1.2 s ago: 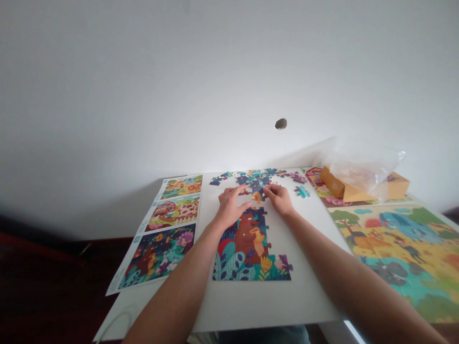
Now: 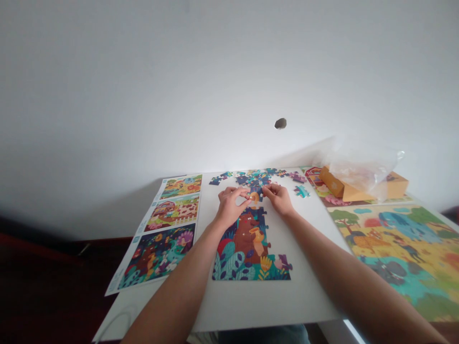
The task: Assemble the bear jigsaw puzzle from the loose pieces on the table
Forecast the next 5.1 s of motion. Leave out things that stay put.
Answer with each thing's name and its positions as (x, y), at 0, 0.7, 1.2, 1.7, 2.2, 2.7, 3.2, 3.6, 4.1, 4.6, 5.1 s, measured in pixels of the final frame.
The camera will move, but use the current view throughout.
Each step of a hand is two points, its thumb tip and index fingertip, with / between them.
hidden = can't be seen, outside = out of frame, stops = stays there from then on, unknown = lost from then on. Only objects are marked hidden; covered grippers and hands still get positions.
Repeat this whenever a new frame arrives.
left hand: (250, 200)/(250, 192) (247, 207)/(254, 195) (247, 206)/(254, 196) (247, 207)/(254, 198) (247, 207)/(254, 199) (247, 207)/(253, 199) (247, 207)/(253, 198) (248, 207)/(253, 202) (242, 202)/(247, 198) (236, 199)/(238, 194) (236, 198)/(237, 195)
right hand: (263, 188)/(263, 194) (263, 193)/(263, 196) (263, 194)/(263, 196) (263, 194)/(262, 196) (263, 195)/(263, 196) (263, 196)/(263, 196) (262, 197)/(263, 196) (259, 201)/(258, 198) (260, 201)/(257, 200) (274, 192)/(274, 189) (277, 192)/(282, 188)

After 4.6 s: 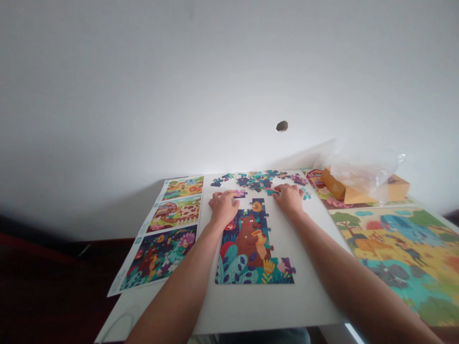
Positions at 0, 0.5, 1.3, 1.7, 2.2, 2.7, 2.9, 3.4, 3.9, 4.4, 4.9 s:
teal and pink puzzle piece: (273, 191) (277, 191) (254, 189) (255, 189) (254, 189) (253, 188) (261, 186) (272, 192) stops
left hand: (237, 201)/(239, 195) (237, 200)/(238, 196) (250, 200)/(248, 182) (250, 200)/(248, 182) (250, 200)/(247, 181) (250, 199)/(246, 180) (242, 196)/(242, 184) (241, 202)/(241, 192) (247, 205)/(244, 197) (244, 202)/(241, 198) (243, 200)/(241, 189)
right hand: (275, 194)/(275, 190) (278, 194)/(283, 190) (258, 193)/(261, 194) (259, 191)/(261, 195) (259, 192)/(259, 194) (257, 195)/(259, 193) (267, 189)/(266, 188) (278, 192)/(279, 189) (256, 203)/(256, 202) stops

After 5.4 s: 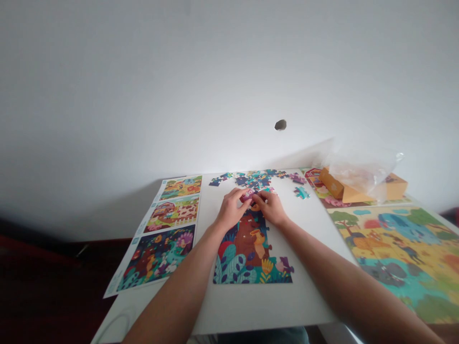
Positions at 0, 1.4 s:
purple flower puzzle piece: (247, 195) (271, 190)
left hand: (249, 200)/(251, 190) (249, 208)/(253, 202)
right hand: (254, 195)/(255, 204) (279, 186)/(278, 184)

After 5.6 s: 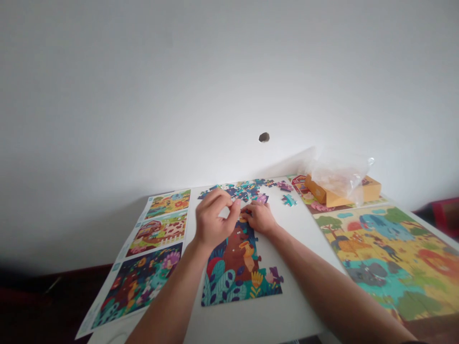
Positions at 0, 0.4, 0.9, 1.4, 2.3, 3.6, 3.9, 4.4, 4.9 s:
partly assembled bear puzzle: (233, 267) (233, 267) (233, 267) (233, 267) (237, 271) (242, 268) stops
left hand: (236, 207)/(235, 202) (233, 223)/(242, 219) (238, 225)/(245, 221) (226, 217)/(238, 218) (222, 222)/(234, 213) (225, 221)/(238, 213) (225, 221)/(238, 213) (231, 227)/(242, 231) (233, 230)/(244, 231)
right hand: (243, 215)/(241, 214) (250, 214)/(243, 212) (250, 213)/(244, 214) (253, 214)/(249, 218) (236, 231)/(234, 226) (244, 222)/(246, 222) (249, 216)/(247, 216) (270, 203)/(267, 199) (266, 200)/(270, 199)

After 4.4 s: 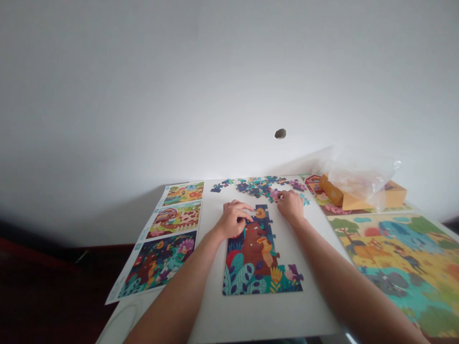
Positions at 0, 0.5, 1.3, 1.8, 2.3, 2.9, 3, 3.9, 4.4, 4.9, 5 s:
teal and pink puzzle piece: hidden hidden (276, 196) (287, 189) (249, 199) (250, 198) (250, 198) (274, 195) stops
left hand: (242, 220)/(253, 224) (245, 222)/(255, 225) (246, 223)/(256, 224) (249, 213)/(253, 200) (249, 208)/(246, 192) (243, 204)/(246, 190) (243, 204)/(246, 190) (226, 212)/(236, 197) (234, 215)/(244, 202) (237, 216)/(248, 206) (239, 215)/(248, 206)
right hand: (282, 199)/(278, 195) (277, 196)/(282, 196) (275, 199)/(283, 197) (281, 186)/(284, 185) (255, 202)/(260, 198) (253, 204)/(259, 202) (253, 203)/(259, 203) (277, 194)/(277, 201) (275, 197)/(277, 203) (257, 209)/(260, 206) (257, 208)/(260, 206)

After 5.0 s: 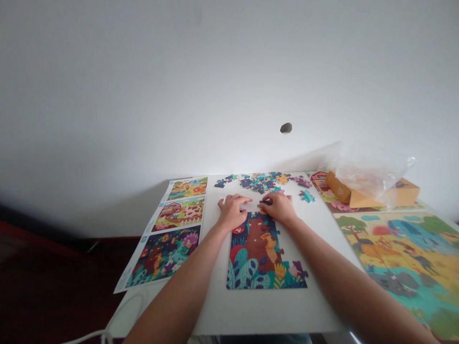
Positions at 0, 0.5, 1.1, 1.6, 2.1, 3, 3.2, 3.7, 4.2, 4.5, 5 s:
dark puzzle piece with teal leaves: (260, 188) (259, 189) (260, 190) (259, 194) (255, 200) (256, 203) (251, 204) (255, 195) (255, 195) (255, 195) hidden
dark navy puzzle piece: (220, 183) (220, 183) (220, 183) (220, 183) (220, 183) (220, 183) (220, 183) (220, 183) (230, 191) (238, 197) (249, 193)
left hand: (243, 210)/(252, 202) (245, 210)/(253, 202) (244, 210)/(252, 202) (232, 207)/(244, 195) (243, 202)/(248, 195) (249, 207)/(253, 202) (247, 206)/(251, 201) (241, 198)/(232, 188) (233, 197)/(232, 196) (236, 200)/(236, 189) (247, 199)/(248, 186)
right hand: (261, 204)/(263, 202) (255, 206)/(256, 191) (260, 202)/(261, 194) (263, 199)/(263, 199) (264, 200)/(259, 198) (264, 202)/(257, 196) (254, 210)/(250, 205) (254, 209)/(252, 198) (256, 205)/(254, 201) (257, 203)/(255, 199) (256, 201)/(254, 189)

